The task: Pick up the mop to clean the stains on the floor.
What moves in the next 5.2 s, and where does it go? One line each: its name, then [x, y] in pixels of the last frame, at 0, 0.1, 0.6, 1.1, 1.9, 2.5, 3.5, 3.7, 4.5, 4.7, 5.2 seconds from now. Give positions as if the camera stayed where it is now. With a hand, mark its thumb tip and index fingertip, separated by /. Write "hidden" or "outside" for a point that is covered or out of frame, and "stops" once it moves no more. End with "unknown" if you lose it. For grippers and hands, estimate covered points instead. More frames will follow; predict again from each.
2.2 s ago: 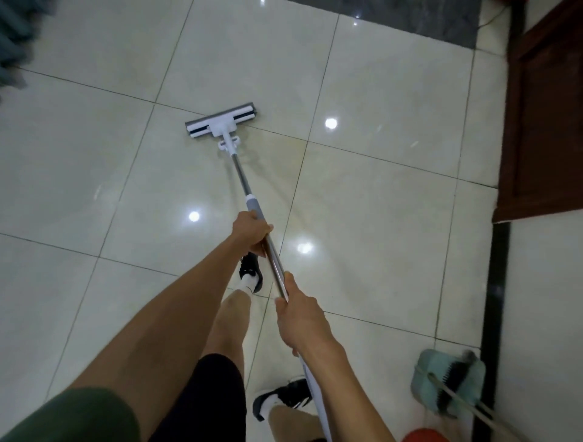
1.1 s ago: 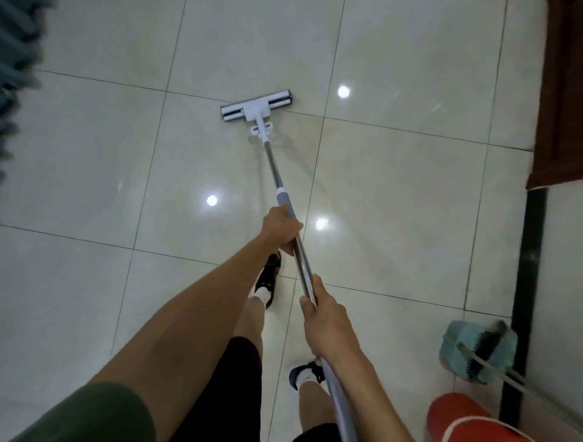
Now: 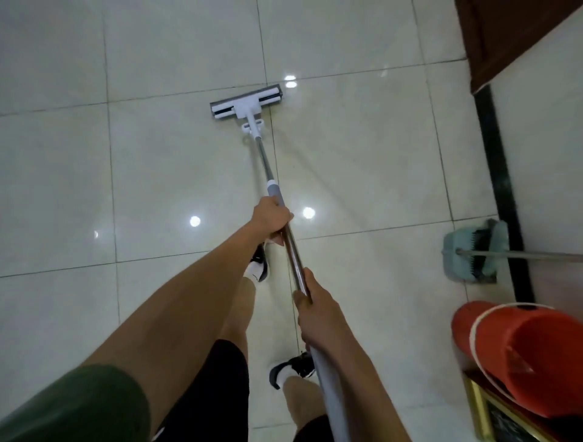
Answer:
white and silver sponge mop: [275, 192] [293, 220] [309, 240] [276, 131] [281, 151] [321, 342] [327, 176] [332, 133] [337, 24] [330, 18] outside
left hand: [290, 215]/[282, 211] [307, 242]/[299, 232] [316, 257]/[301, 237] [289, 159]/[278, 150] [290, 178]/[285, 175] [329, 352]/[320, 344] [333, 203]/[327, 192] [338, 167]/[333, 155] [343, 65]/[334, 69] [338, 64]/[330, 67] [281, 42]/[273, 47]
right hand: [296, 288]/[303, 263] [316, 327]/[322, 299] [333, 353]/[338, 323] [287, 206]/[294, 193] [286, 232]/[292, 219] outside [324, 273]/[329, 255] [331, 219]/[337, 204] [339, 73]/[348, 74] [326, 73]/[341, 69] [279, 53]/[285, 40]

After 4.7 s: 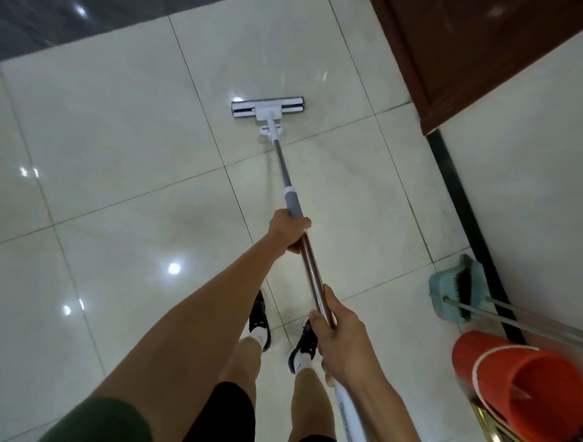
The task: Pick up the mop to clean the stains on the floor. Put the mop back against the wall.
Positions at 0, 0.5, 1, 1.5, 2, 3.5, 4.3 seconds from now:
white and silver sponge mop: [293, 201] [218, 213] [105, 263] [99, 281] [196, 322] [365, 318] outside
left hand: [308, 226]/[300, 225] [246, 228]/[238, 230] [153, 264]/[149, 269] [147, 279]/[146, 283] [224, 308]/[220, 320] [357, 316]/[342, 293] [567, 292]/[552, 287]
right hand: [312, 309]/[322, 281] [262, 321]/[262, 287] [165, 345]/[168, 311] [160, 358]/[160, 324] [271, 401]/[264, 366] [467, 360]/[455, 351] outside

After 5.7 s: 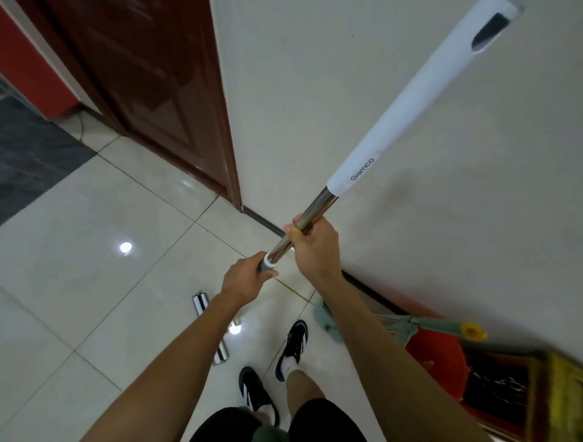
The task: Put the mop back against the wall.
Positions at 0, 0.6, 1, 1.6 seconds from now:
white and silver sponge mop: [275, 255] [338, 187] [344, 161] [346, 150]
left hand: [277, 270]/[270, 262] [331, 207]/[321, 207] [342, 180]/[332, 182] [340, 169]/[338, 169]
right hand: [289, 226]/[293, 224] [352, 153]/[355, 146] [354, 119]/[356, 118] [361, 110]/[362, 112]

